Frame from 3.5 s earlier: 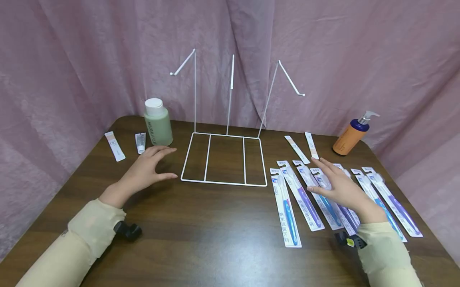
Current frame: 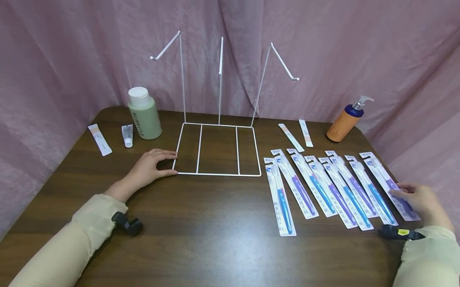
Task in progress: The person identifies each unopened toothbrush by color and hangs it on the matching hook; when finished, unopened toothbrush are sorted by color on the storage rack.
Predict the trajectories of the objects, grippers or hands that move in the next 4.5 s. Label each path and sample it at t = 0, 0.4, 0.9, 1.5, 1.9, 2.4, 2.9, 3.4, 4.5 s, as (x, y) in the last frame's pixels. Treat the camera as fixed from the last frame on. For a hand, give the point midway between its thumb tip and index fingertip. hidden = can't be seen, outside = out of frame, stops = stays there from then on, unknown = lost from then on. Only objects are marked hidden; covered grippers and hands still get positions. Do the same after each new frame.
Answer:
purple toothbrush in blister pack: (390, 187) (395, 177) (389, 149) (359, 122) (329, 112) (314, 116) (299, 121) (286, 112) (270, 89)
right hand: (391, 189) (397, 181) (392, 156) (360, 136) (335, 128) (321, 133) (304, 136) (286, 129) (266, 105)

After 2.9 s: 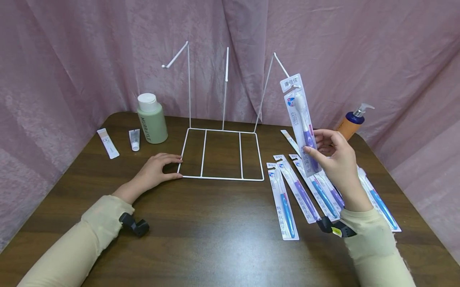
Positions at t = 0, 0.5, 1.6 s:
purple toothbrush in blister pack: (301, 125) (289, 117) (273, 95)
right hand: (306, 141) (288, 133) (269, 111)

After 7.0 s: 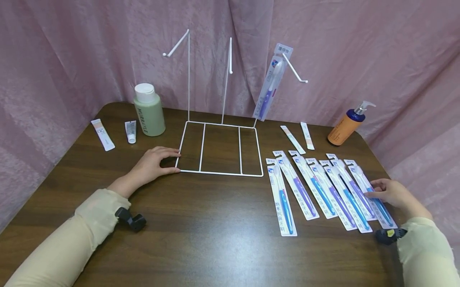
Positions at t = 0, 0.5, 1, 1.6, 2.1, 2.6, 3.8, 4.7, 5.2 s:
blue toothbrush in blister pack: (371, 194) (375, 191) (385, 171) (382, 145) (360, 128) (333, 118) (307, 120) (287, 106) (281, 99)
right hand: (365, 189) (370, 187) (383, 169) (376, 144) (356, 131) (331, 122) (308, 126) (285, 113) (279, 105)

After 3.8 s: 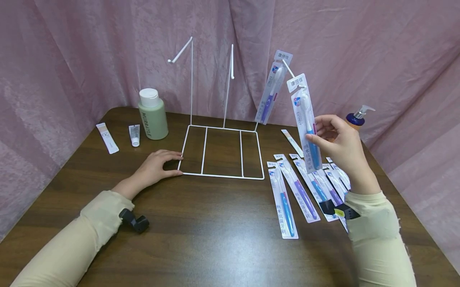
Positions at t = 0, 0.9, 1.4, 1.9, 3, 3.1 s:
blue toothbrush in blister pack: (305, 123) (287, 110) (281, 103) (277, 96) (272, 91) (272, 91)
right hand: (307, 129) (285, 117) (280, 109) (276, 102) stops

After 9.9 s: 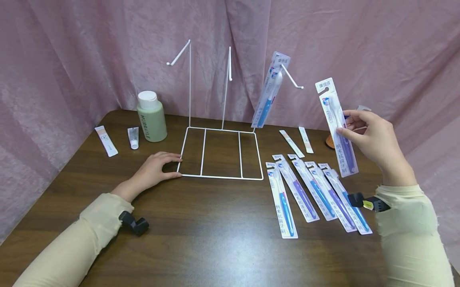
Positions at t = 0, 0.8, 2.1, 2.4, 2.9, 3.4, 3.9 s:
purple toothbrush in blister pack: (337, 127) (315, 119) (289, 113) (283, 105) (278, 100) (276, 98) (273, 96)
right hand: (338, 123) (315, 118) (290, 113) (283, 106) (278, 100) (275, 101) (281, 99)

